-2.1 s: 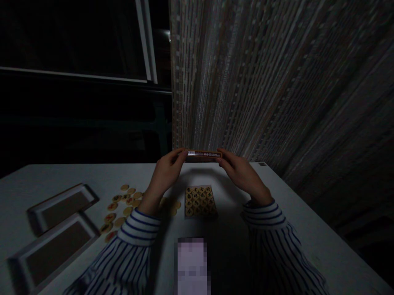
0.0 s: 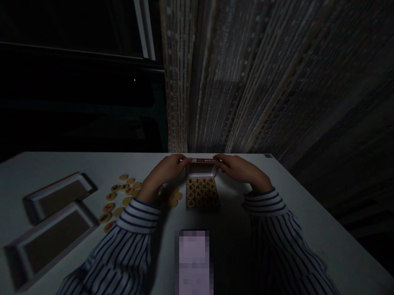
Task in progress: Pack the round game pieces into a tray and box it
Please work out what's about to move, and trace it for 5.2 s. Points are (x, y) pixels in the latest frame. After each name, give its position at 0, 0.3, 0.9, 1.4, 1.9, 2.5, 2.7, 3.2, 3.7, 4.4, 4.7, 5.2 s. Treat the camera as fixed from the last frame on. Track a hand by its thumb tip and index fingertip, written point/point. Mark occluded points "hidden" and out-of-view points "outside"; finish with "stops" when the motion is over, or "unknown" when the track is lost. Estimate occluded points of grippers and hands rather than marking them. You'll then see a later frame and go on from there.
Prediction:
printed square box lid: (201, 167) (202, 167) (203, 168) (204, 169) (205, 172) (205, 179) (205, 181) (204, 184) (203, 187) (203, 190) stops
left hand: (192, 158)/(190, 163) (192, 159)/(189, 165) (195, 165)/(191, 168) (193, 167)/(190, 170) (194, 172)/(192, 173) (191, 177)/(191, 173) (191, 180)/(190, 175) (190, 190)/(191, 182) (189, 199)/(190, 189) (190, 205)/(192, 195) (190, 209)/(192, 198) (190, 211)/(195, 202)
right hand: (217, 163)/(212, 160) (217, 164)/(212, 161) (218, 167)/(215, 166) (218, 170)/(215, 168) (221, 175)/(217, 171) (222, 183)/(218, 177) (222, 185)/(218, 178) (223, 190)/(218, 181) (222, 199)/(217, 188) (222, 206)/(217, 195) (222, 207)/(219, 198) (222, 208)/(220, 204)

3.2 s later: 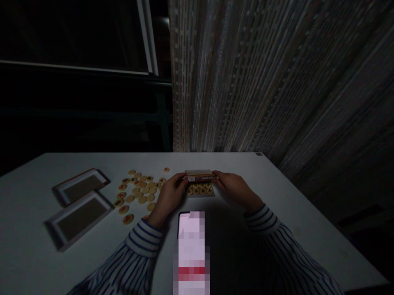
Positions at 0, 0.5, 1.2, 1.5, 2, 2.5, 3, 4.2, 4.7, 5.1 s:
left hand: (188, 179)/(189, 174) (187, 186)/(188, 180) (188, 192)/(190, 185) (189, 195)/(190, 188) (189, 197)/(193, 191) (190, 197)/(193, 193) (189, 196)/(193, 194) (202, 186)/(199, 177) (199, 183)/(196, 175) (192, 180)/(192, 178)
right hand: (215, 179)/(212, 173) (214, 187)/(211, 179) (215, 194)/(212, 186) (215, 195)/(213, 189) (215, 196)/(214, 193) (214, 197)/(211, 194) (214, 195)/(212, 194) (206, 181)/(204, 173) (206, 182)/(204, 174) (210, 183)/(208, 181)

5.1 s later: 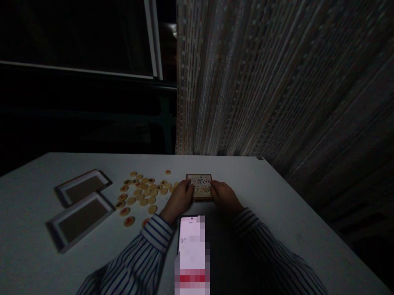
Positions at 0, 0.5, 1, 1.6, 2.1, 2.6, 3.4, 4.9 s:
right hand: (212, 187)/(209, 185) (212, 188)/(209, 185) (213, 187)/(209, 184) (213, 188)/(209, 183) (214, 188)/(208, 184) (214, 188)/(210, 185) (197, 209)/(191, 194) (214, 190)/(212, 185)

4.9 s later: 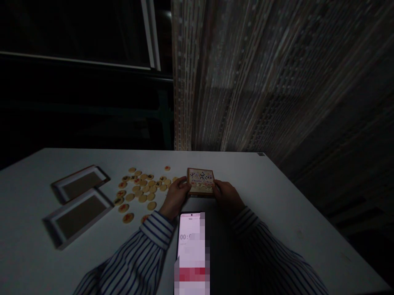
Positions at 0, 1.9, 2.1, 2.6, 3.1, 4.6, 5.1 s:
printed square box lid: (201, 182) (204, 183) (204, 183) (207, 174) (216, 165) (237, 168) (235, 172)
left hand: (192, 185)/(188, 177) (194, 176)/(196, 178) (195, 171)/(197, 175) (197, 162)/(199, 166) (205, 164)/(208, 165) (228, 168)/(230, 169) unknown
right hand: (214, 186)/(212, 182) (217, 178)/(213, 179) (218, 176)/(213, 179) (223, 171)/(216, 172) (229, 163)/(225, 163) (246, 168)/(245, 167) (246, 170)/(243, 170)

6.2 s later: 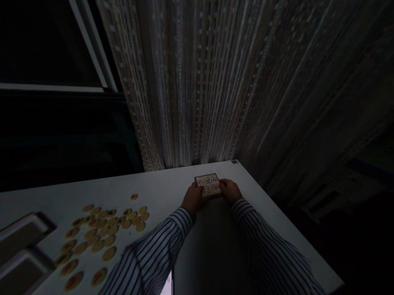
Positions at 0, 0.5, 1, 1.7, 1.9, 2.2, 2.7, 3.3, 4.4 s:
right hand: (220, 183)/(217, 181) (217, 187)/(215, 180) (218, 195)/(218, 183) (218, 197)/(218, 185) (220, 197)/(219, 185) stops

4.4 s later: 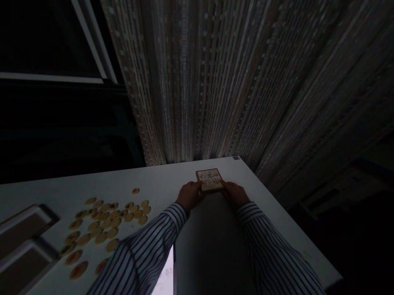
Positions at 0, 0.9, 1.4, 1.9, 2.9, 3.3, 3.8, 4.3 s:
left hand: (204, 194)/(203, 182) (196, 197)/(196, 189) (172, 206)/(175, 199) (147, 237)/(154, 228) (147, 250)/(156, 240) (147, 249)/(157, 240) (131, 262)/(142, 249) (68, 289)/(83, 271)
right hand: (223, 191)/(221, 181) (222, 192)/(220, 180) (204, 205)/(200, 194) (177, 229)/(173, 221) (174, 240)/(167, 237) (174, 239)/(169, 237) (179, 235)/(173, 233) (164, 233)/(162, 229)

